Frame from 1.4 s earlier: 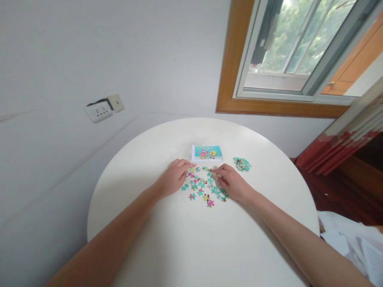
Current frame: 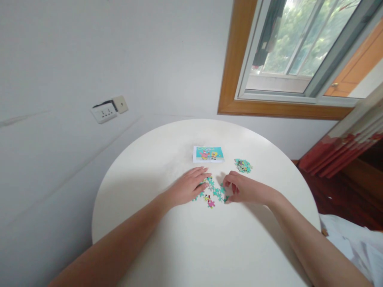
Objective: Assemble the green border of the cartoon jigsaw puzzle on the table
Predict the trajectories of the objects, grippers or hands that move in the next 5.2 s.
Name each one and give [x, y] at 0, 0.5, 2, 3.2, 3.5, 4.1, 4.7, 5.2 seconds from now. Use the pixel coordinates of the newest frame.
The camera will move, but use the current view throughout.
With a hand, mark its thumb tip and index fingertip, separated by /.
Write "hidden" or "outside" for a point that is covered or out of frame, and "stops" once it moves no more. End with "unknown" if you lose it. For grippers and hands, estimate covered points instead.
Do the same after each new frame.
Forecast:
pile of multicolored puzzle pieces: [210, 190] [212, 188] [207, 185] [206, 179] [205, 180] [201, 180] stops
left hand: [208, 186]/[213, 176] [211, 191]/[215, 177] [207, 183]/[211, 172] [200, 179]/[207, 167] [200, 173]/[205, 164] [192, 195]/[199, 173] [198, 182]/[202, 177] [190, 200]/[197, 179]
right hand: [229, 202]/[224, 190] [228, 193]/[222, 181] [214, 192]/[214, 180] [216, 179]/[211, 168] [216, 177]/[206, 169] [215, 187]/[211, 176] [209, 183]/[203, 179] [209, 188]/[208, 168]

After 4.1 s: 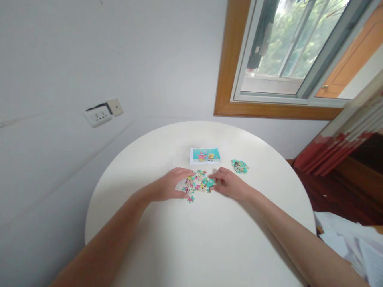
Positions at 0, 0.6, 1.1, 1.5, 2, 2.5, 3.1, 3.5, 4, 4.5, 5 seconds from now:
pile of multicolored puzzle pieces: [198, 183] [196, 183] [196, 183] [194, 182] [194, 183] [194, 183] [193, 180] [185, 181] [169, 169] [164, 176] [160, 172]
left hand: [189, 197]/[196, 176] [194, 184]/[198, 179] [187, 203]/[194, 181] [184, 189]/[190, 173] [179, 176]/[183, 169] [188, 176]/[194, 169] [211, 187]/[212, 184] [212, 182]/[216, 173] [186, 175]/[189, 172] [204, 184]/[209, 183] [180, 172]/[181, 173]
right hand: [212, 188]/[208, 177] [206, 185]/[200, 181] [206, 190]/[205, 170] [204, 188]/[200, 174] [213, 183]/[208, 175] [210, 183]/[205, 174] [238, 156]/[233, 154] [242, 154]/[236, 152] [243, 154]/[237, 152] [244, 154]/[238, 152] [237, 161]/[233, 157]

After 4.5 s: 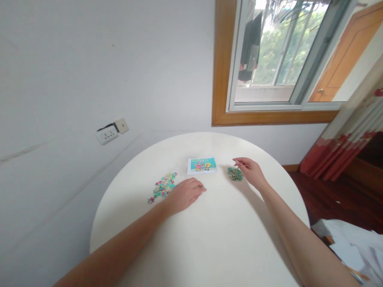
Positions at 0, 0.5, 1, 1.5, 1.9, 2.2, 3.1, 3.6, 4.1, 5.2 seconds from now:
pile of multicolored puzzle pieces: [163, 187] [159, 183] [156, 180] [161, 185] stops
pile of green border puzzle pieces: [235, 174] [232, 173] [232, 177] [213, 199] [203, 211] stops
left hand: [200, 193]/[206, 192] [179, 182]/[180, 183] [180, 178]/[181, 180] [196, 186]/[199, 182] [195, 185]/[198, 183] [195, 186]/[198, 186] [197, 203]/[202, 201] [198, 219]/[201, 205] [197, 219]/[201, 209] [196, 207]/[202, 200]
right hand: [237, 162]/[233, 160] [233, 169]/[229, 166] [230, 177]/[225, 174] [210, 201]/[204, 194] [201, 214]/[195, 200] [210, 191]/[203, 190] [208, 210]/[203, 211] [210, 205]/[206, 206] [212, 204]/[209, 207] [208, 202]/[210, 201]

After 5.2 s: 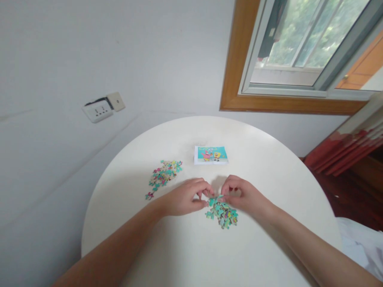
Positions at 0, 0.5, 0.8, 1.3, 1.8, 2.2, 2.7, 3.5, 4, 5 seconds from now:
pile of green border puzzle pieces: [223, 212] [223, 212] [226, 214] [219, 201] [213, 197] stops
green puzzle piece: hidden hidden hidden [210, 215] [210, 215] [210, 215] [210, 215] [212, 212] [199, 176] [201, 176]
left hand: [205, 204]/[212, 197] [212, 203]/[219, 195] [226, 222]/[235, 215] [214, 196]/[225, 194] [208, 191]/[212, 191] [206, 193]/[209, 192] [203, 195]/[209, 196] [212, 213]/[212, 214] [198, 174]/[195, 178] [198, 176]/[201, 171]
right hand: [221, 200]/[222, 199] [227, 187]/[223, 183] [230, 184]/[224, 183] [232, 190]/[226, 192] [234, 211]/[228, 214] [235, 214]/[231, 215] [214, 219]/[210, 216] [217, 211]/[215, 213] [227, 184]/[221, 184] [229, 192]/[221, 188]

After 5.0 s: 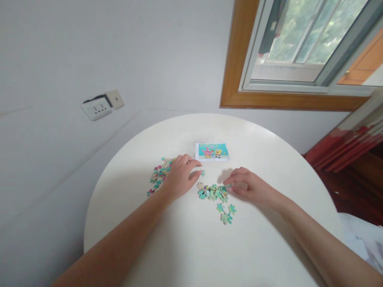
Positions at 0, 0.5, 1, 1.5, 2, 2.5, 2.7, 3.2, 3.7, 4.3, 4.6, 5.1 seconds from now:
left hand: [200, 172]/[202, 167] [200, 188]/[201, 185] [201, 184]/[202, 185] [204, 187]/[208, 187] [208, 189]/[210, 188] [214, 188]/[214, 184] [213, 188]/[215, 184] [214, 186]/[214, 180] [203, 186]/[207, 185] [198, 198]/[206, 190] [200, 197]/[206, 190] [200, 194]/[207, 188]
right hand: [231, 188]/[223, 184] [232, 192]/[226, 190] [230, 189]/[223, 189] [227, 190]/[218, 191] [223, 191]/[216, 190] [223, 189]/[221, 191] [223, 186]/[222, 188] [221, 186]/[222, 188] [230, 187]/[231, 190] [225, 199]/[222, 199] [229, 193]/[227, 194] [235, 209]/[228, 210]

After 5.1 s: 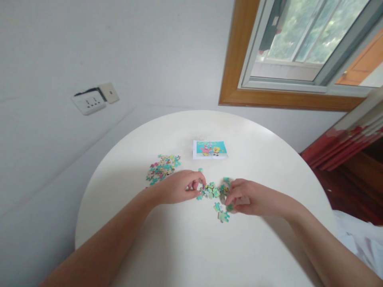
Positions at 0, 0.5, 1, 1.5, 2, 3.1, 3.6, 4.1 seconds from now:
green puzzle piece: [230, 207] [232, 207] [234, 210] [217, 171] [204, 168] stops
left hand: [198, 192]/[205, 187] [198, 192]/[205, 187] [198, 192]/[205, 187] [197, 173]/[200, 166] [198, 173]/[200, 169] [198, 173]/[201, 169] stops
right hand: [233, 208]/[226, 209] [237, 208]/[233, 209] [238, 213]/[237, 210] [219, 171]/[219, 174] [208, 167]/[211, 170] [207, 168]/[209, 170] [232, 160]/[228, 161] [229, 182]/[221, 184]

